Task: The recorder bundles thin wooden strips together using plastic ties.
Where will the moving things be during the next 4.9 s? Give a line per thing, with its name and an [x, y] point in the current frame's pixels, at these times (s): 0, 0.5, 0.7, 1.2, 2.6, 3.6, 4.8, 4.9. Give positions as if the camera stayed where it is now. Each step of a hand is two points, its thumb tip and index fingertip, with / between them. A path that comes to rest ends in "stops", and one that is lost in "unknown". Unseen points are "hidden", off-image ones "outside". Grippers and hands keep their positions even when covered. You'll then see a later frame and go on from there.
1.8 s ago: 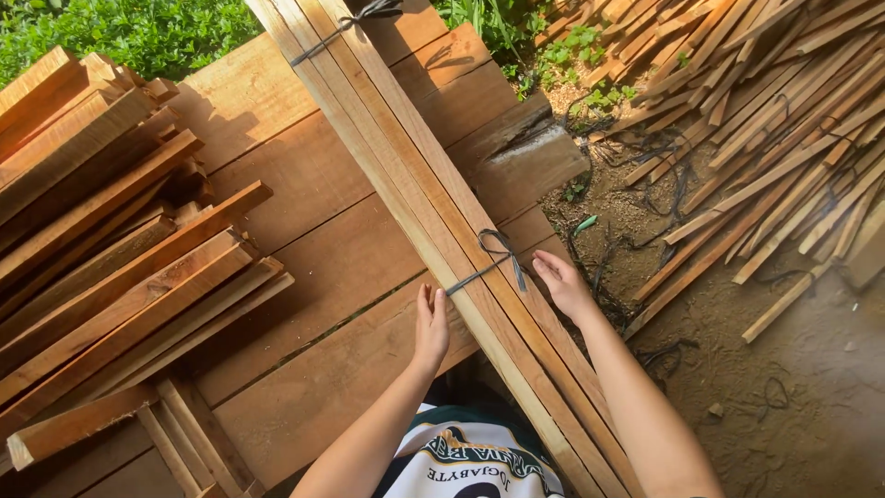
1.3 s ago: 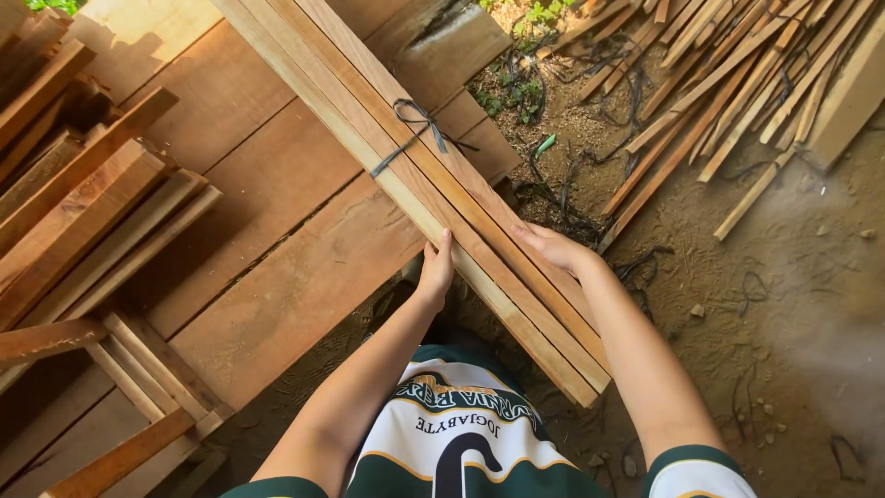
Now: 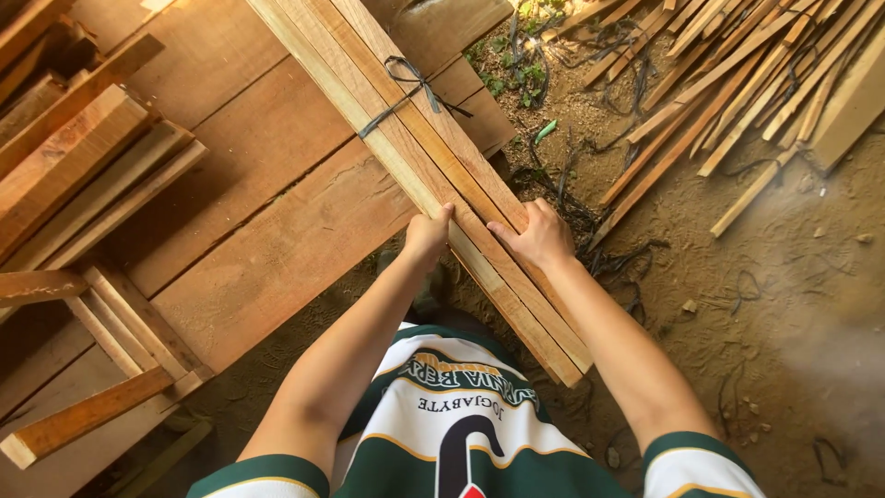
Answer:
tied bundle of wooden strips: [357, 66] [352, 61] [348, 62] [346, 54] outside stops
left hand: [454, 206]/[439, 226] [457, 227]/[447, 241] [460, 229]/[447, 244] [463, 197]/[453, 229] [0, 364]/outside outside outside outside
right hand: [492, 225]/[523, 214] [502, 244]/[527, 226] [502, 244]/[525, 229] [504, 212]/[511, 216] [165, 285]/[140, 236] outside outside outside

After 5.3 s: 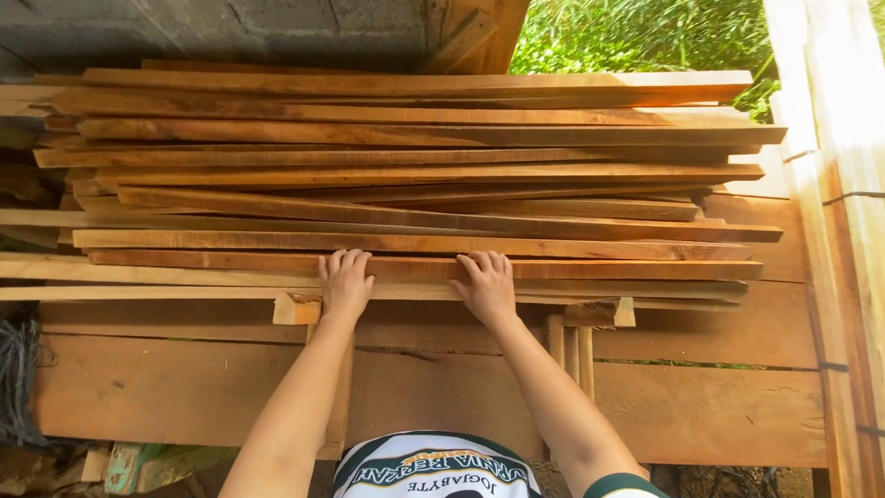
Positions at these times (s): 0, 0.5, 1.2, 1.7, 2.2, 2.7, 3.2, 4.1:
reddish-orange wooden strip: [422, 266] [409, 259] [418, 345] [417, 328] [423, 330] [424, 401] [426, 414] [423, 416]
left hand: [372, 280]/[367, 255] [379, 270]/[377, 244] [375, 364]/[374, 333] [376, 340]/[380, 320] [378, 341]/[385, 320] [395, 413]/[384, 384] [390, 423]/[386, 399] [391, 424]/[384, 400]
right hand: [453, 284]/[459, 257] [475, 273]/[482, 247] [494, 351]/[498, 326] [468, 342]/[471, 320] [464, 342]/[476, 322] [463, 415]/[476, 394] [462, 420]/[473, 406] [460, 422]/[473, 408]

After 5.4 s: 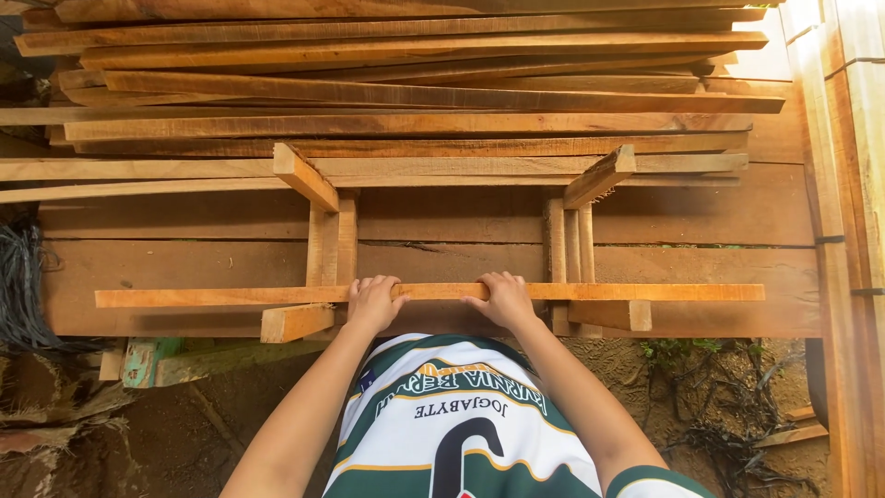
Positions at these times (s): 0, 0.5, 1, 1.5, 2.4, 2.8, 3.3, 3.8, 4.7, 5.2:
dark brown wooden strip: [442, 97] [442, 97] [442, 97] [442, 97] [442, 97] [442, 97] [442, 97] [444, 105] [453, 152] [453, 152]
left hand: [403, 300]/[396, 284] [403, 303]/[398, 284] [403, 304]/[398, 286] [405, 305]/[399, 288] [416, 306]/[408, 289] [420, 290]/[407, 291] [417, 126]/[407, 101] [391, 126]/[387, 101] [396, 53]/[381, 26] [390, 63]/[380, 20]
right hand: [466, 299]/[479, 286] [468, 298]/[479, 285] [467, 300]/[482, 287] [469, 299]/[482, 289] [463, 305]/[477, 286] [465, 285]/[478, 286] [490, 114]/[509, 82] [490, 124]/[499, 97] [484, 66]/[500, 30] [489, 61]/[489, 15]

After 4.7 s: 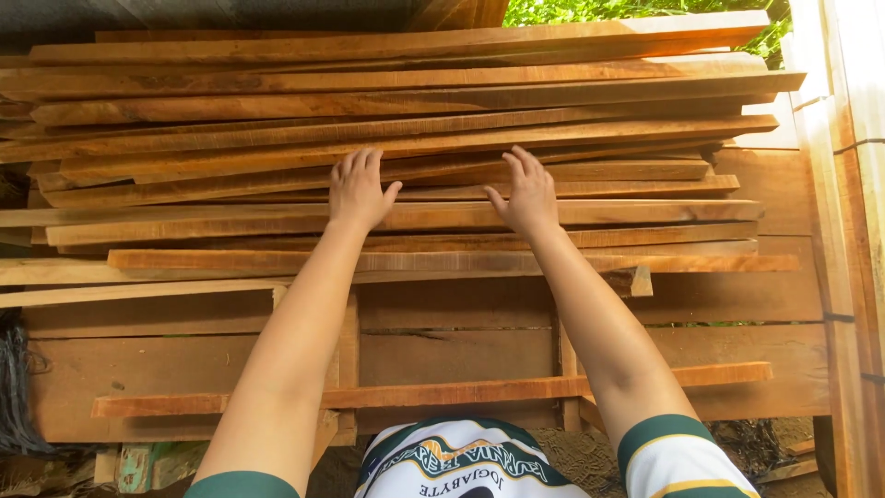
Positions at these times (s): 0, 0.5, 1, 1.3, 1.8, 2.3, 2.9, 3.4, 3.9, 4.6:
reddish-orange wooden strip: [436, 393] [436, 393] [436, 393] [436, 393] [436, 393] [436, 393] [436, 393] [436, 393] [436, 393] [450, 404]
pale yellow wooden strip: [422, 144] [422, 146] [412, 173] [412, 194] [430, 270] [423, 327] [445, 360] [453, 373] [459, 372] [464, 374]
golden wooden strip: hidden [455, 159] [451, 179] [439, 180] [461, 231] stops
left hand: [396, 183]/[379, 153] [388, 181]/[376, 138] [377, 190]/[382, 161] [374, 209]/[380, 192] [400, 313]/[393, 276] [424, 351]/[421, 329] [416, 371]/[412, 357] [427, 402]/[418, 373] [432, 408]/[420, 363] [426, 426]/[423, 395]
right hand: [488, 191]/[505, 156] [492, 176]/[491, 133] [493, 173]/[496, 142] [495, 202]/[491, 174] [519, 307]/[527, 269] [507, 346]/[510, 319] [497, 374]/[504, 358] [488, 390]/[499, 371] [479, 397]/[494, 376] [473, 406]/[480, 372]

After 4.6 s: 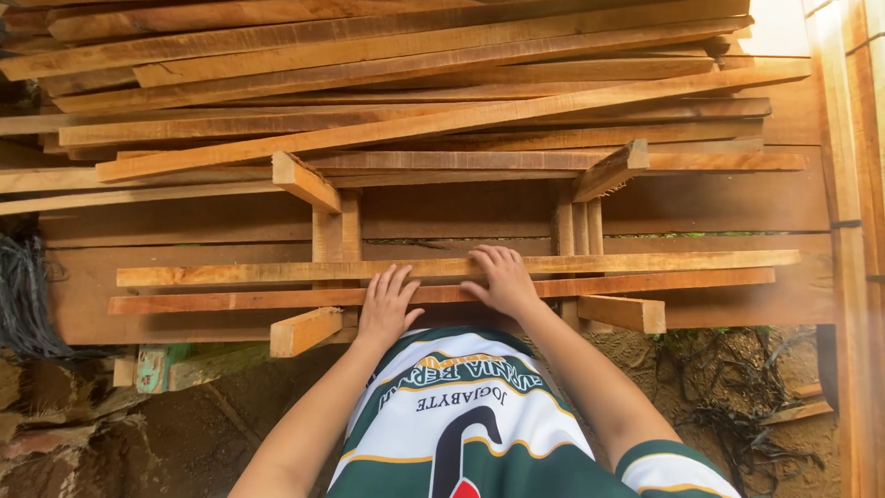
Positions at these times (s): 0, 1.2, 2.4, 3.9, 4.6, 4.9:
reddish-orange wooden strip: [442, 293] [441, 234] [438, 231] [452, 271] stops
pale yellow wooden strip: [456, 267] [453, 277] [452, 286] stops
left hand: [419, 312]/[416, 282] [418, 293]/[414, 268] [424, 297]/[410, 257] [420, 299]/[401, 262] stops
right hand: [463, 288]/[469, 254] [483, 290]/[484, 266] [450, 229]/[463, 219] [455, 271]/[464, 261] [445, 283]/[463, 261] [443, 285]/[463, 262]

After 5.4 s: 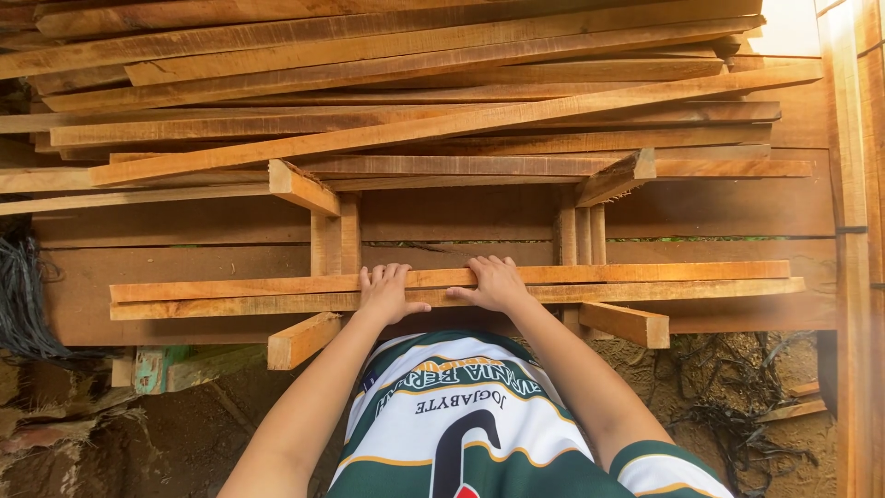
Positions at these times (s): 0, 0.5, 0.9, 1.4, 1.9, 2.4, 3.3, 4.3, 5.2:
reddish-orange wooden strip: [449, 278] [453, 278] [468, 240] [460, 222] stops
tan wooden strip with pointed end: [404, 68] [404, 68] [404, 68] [404, 68] [417, 81] [414, 58] [436, 258] [455, 290] [455, 286]
left hand: [428, 306]/[407, 268] [431, 308]/[404, 259] [435, 306]/[407, 253] [438, 129]/[426, 109] [384, 110]/[379, 88] [364, 73]/[364, 58] [423, 259]/[415, 249] [439, 309]/[423, 279] [440, 309]/[421, 274]
right hand: [449, 292]/[467, 271] [449, 283]/[470, 274] [462, 251]/[478, 231] [464, 107]/[471, 98] [489, 86]/[489, 64] [474, 56]/[504, 53] [491, 268]/[503, 244] [470, 298]/[492, 284] [470, 293]/[483, 276]

